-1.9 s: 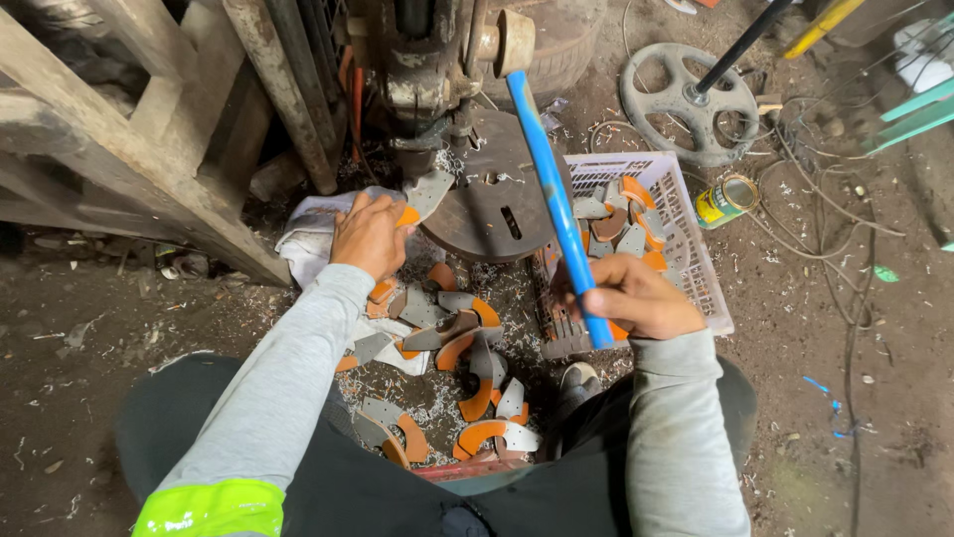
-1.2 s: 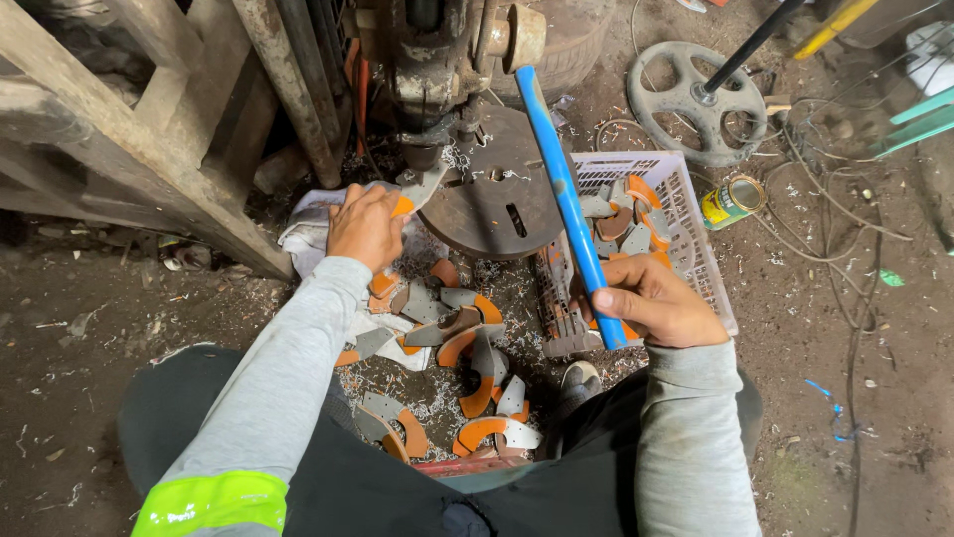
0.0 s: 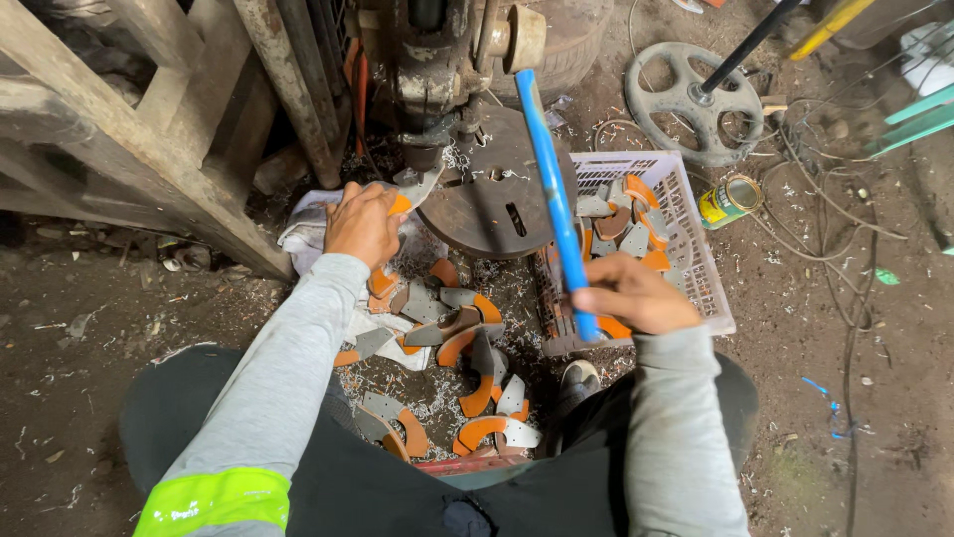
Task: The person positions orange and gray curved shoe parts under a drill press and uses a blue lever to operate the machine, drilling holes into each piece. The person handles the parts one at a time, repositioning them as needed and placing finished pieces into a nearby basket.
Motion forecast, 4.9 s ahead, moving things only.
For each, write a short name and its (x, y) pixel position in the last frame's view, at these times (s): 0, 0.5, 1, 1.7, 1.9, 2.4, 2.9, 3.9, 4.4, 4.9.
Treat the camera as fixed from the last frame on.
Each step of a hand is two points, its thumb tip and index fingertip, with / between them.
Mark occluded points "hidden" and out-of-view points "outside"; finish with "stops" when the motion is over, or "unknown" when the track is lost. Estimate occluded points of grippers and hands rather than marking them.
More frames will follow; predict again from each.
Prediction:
blue drill press lever: (558, 204) (573, 204) (564, 203) (566, 201) (538, 189) (540, 192) (581, 198) (594, 189) (586, 193) (572, 199)
orange and gray curved shoe part: (413, 194) (400, 203) (399, 203) (399, 204) (396, 204) (397, 203) (484, 322) (381, 217) (407, 200) (407, 200)
left hand: (399, 219)/(394, 195) (386, 237)/(384, 210) (385, 238)/(380, 210) (379, 239)/(381, 209) (375, 239)/(377, 207) (371, 240)/(377, 208) (463, 334)/(482, 309) (373, 211)/(381, 217) (401, 198)/(405, 201) (399, 198)/(406, 200)
right hand: (569, 302)/(555, 303) (611, 299)/(593, 300) (593, 299)/(576, 296) (593, 299)/(587, 307) (538, 281)/(538, 280) (544, 285)/(544, 288) (623, 284)/(609, 301) (660, 268)/(618, 291) (647, 279)/(609, 288) (601, 290)/(589, 297)

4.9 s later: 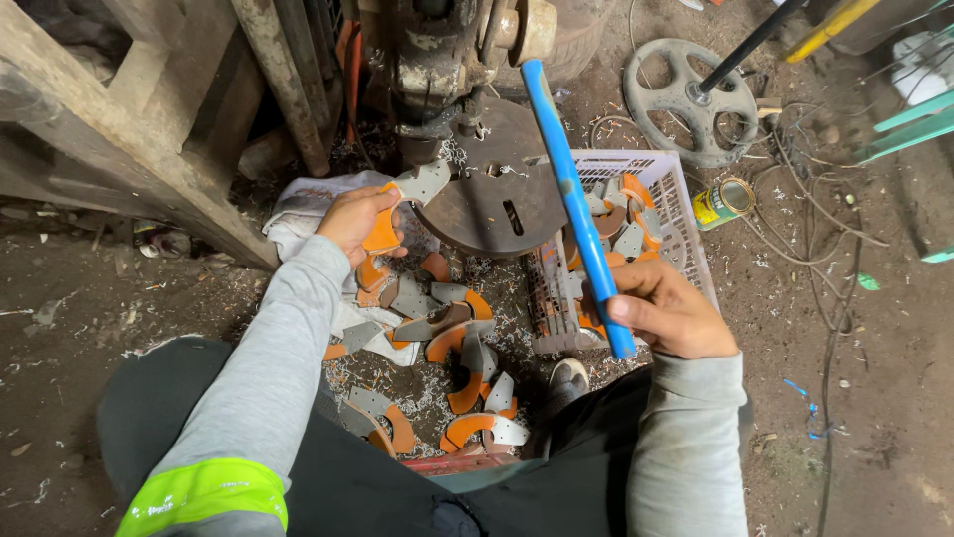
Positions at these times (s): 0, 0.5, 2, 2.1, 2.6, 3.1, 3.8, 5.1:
orange and gray curved shoe part: (402, 197) (401, 193) (375, 210) (373, 210) (373, 211) (375, 211) (370, 265) (652, 251)
left hand: (395, 195)/(401, 197) (395, 188)/(401, 195) (372, 205)/(379, 208) (369, 206)/(377, 208) (369, 204)/(379, 210) (371, 205)/(379, 211) (379, 225)/(354, 276) (533, 295)/(527, 284)
right hand: (603, 302)/(589, 308) (622, 308)/(606, 313) (610, 309)/(600, 314) (611, 308)/(599, 311) (595, 315)/(586, 320) (571, 309)/(561, 316) (619, 309)/(596, 314) (633, 303)/(598, 306)

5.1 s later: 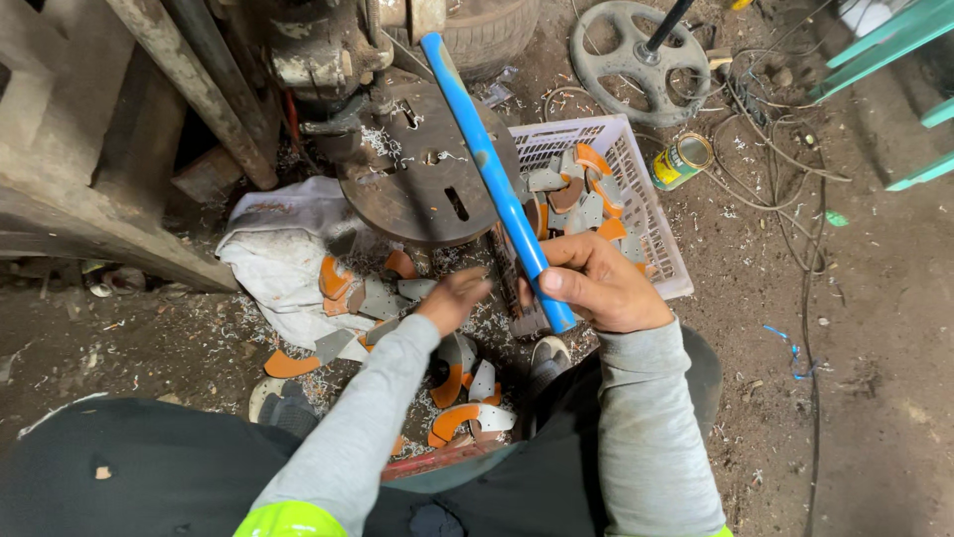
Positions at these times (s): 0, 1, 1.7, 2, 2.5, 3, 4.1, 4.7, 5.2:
blue drill press lever: (496, 182) (497, 186) (498, 188) (498, 185) (475, 184) (498, 189) (495, 194) (476, 189) (467, 183)
orange and gray curved shoe part: (395, 439) (400, 325) (343, 221) (337, 198) (340, 198) (337, 199) (322, 197) stops
left hand: (489, 282)/(484, 271) (389, 348)/(410, 331) (361, 245)/(343, 213) (348, 229)/(334, 203) (348, 230)/(335, 199) (344, 230)/(334, 203) (331, 226)/(321, 199) stops
right hand: (550, 283)/(525, 289) (545, 291)/(524, 294) (553, 281)/(526, 283) (563, 275)/(525, 287) (500, 288)/(490, 279) (559, 284)/(530, 280) (540, 291)/(531, 296) (499, 292)/(507, 297) (499, 289)/(499, 292)

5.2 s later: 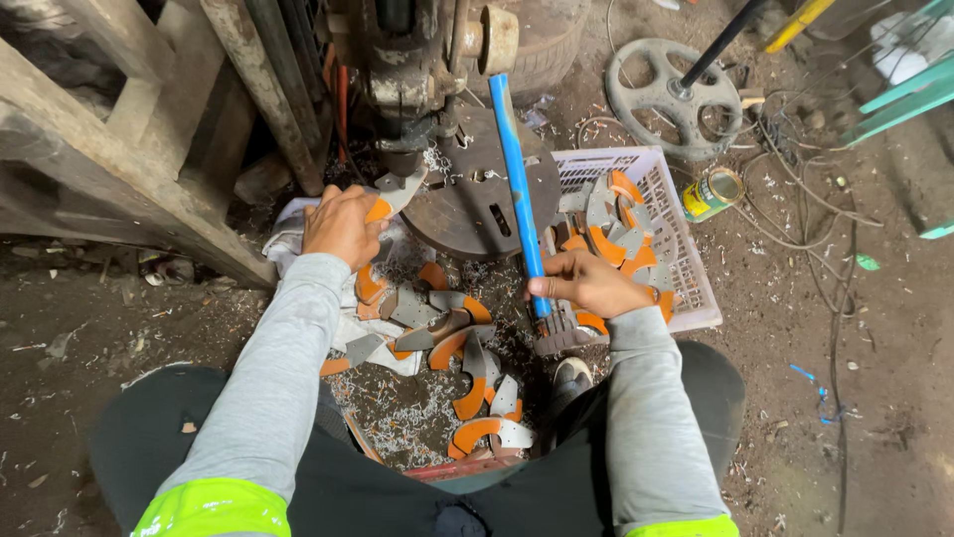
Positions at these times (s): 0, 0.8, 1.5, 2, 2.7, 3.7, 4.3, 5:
blue drill press lever: (520, 195) (550, 205) (543, 205) (527, 194) (546, 202) (556, 200) (524, 198) (542, 207)
orange and gray curved shoe part: (391, 198) (376, 213) (378, 212) (376, 211) (377, 210) (392, 226) (386, 206) (380, 203)
left hand: (383, 226)/(377, 202) (367, 246)/(360, 215) (368, 245)/(363, 213) (368, 245)/(361, 214) (363, 244)/(360, 213) (381, 217)/(394, 221) (376, 200)/(387, 208) (369, 194)/(383, 200)
right hand: (543, 296)/(541, 300) (590, 302)/(568, 298) (572, 302)/(560, 301) (539, 290)/(530, 281) (579, 299)/(566, 299) (599, 288)/(585, 298) (543, 292)/(537, 288) (560, 303)/(564, 315)

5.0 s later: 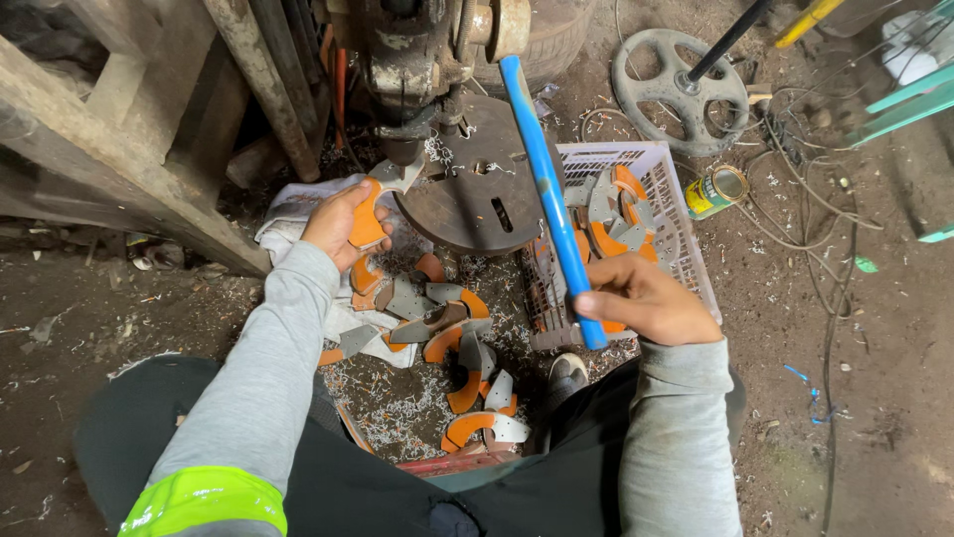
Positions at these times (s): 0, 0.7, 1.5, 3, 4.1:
orange and gray curved shoe part: (377, 192) (360, 210) (362, 213) hidden (677, 236)
orange and gray curved shoe part: (486, 424) (486, 424) (486, 424) (486, 424) (449, 247)
left hand: (365, 183)/(380, 189) (347, 200)/(359, 213) (346, 204)/(357, 215) (526, 310)/(513, 326) (438, 280)/(433, 251)
right hand: (568, 304)/(571, 316) (614, 294)/(596, 304) (563, 303)/(561, 306) (596, 288)/(586, 300) (599, 289)/(581, 294)

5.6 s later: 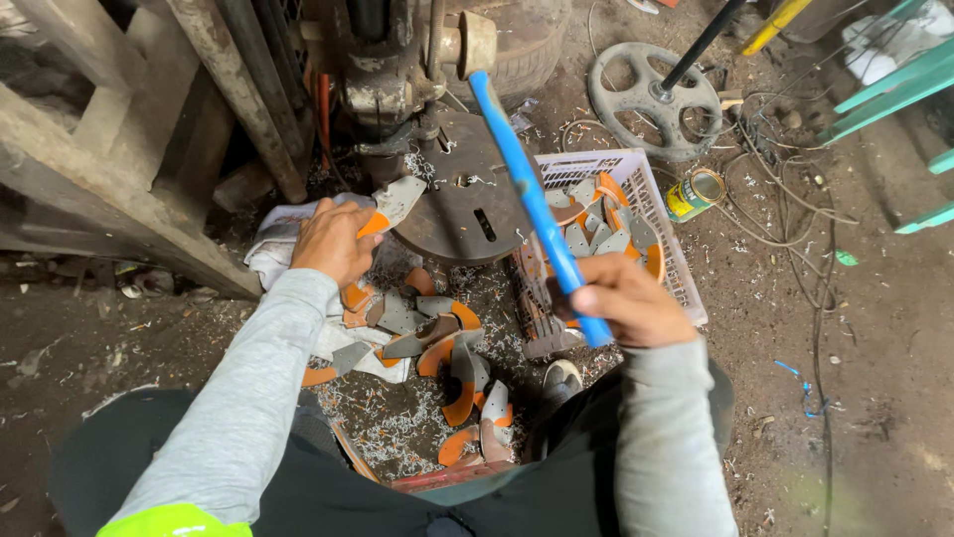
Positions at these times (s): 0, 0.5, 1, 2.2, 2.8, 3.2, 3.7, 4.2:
blue drill press lever: (538, 207) (517, 210) (531, 211) (539, 214) (509, 205) (518, 211) (523, 212) (546, 209)
orange and gray curved shoe part: (388, 209) (390, 209) (388, 207) (376, 204) (375, 206) (376, 206) (376, 208) (366, 212)
left hand: (376, 240)/(371, 213) (377, 240)/(373, 211) (375, 239)/(371, 211) (368, 237)/(360, 208) (367, 237)/(360, 208) (367, 238)/(362, 210) (368, 237)/(363, 210) (358, 244)/(352, 214)
right hand: (578, 302)/(557, 307) (532, 311)/(547, 318) (568, 311)/(562, 320) (577, 307)/(552, 302) (521, 302)/(528, 306) (536, 307)/(538, 308) (542, 310)/(548, 318) (593, 299)/(577, 304)

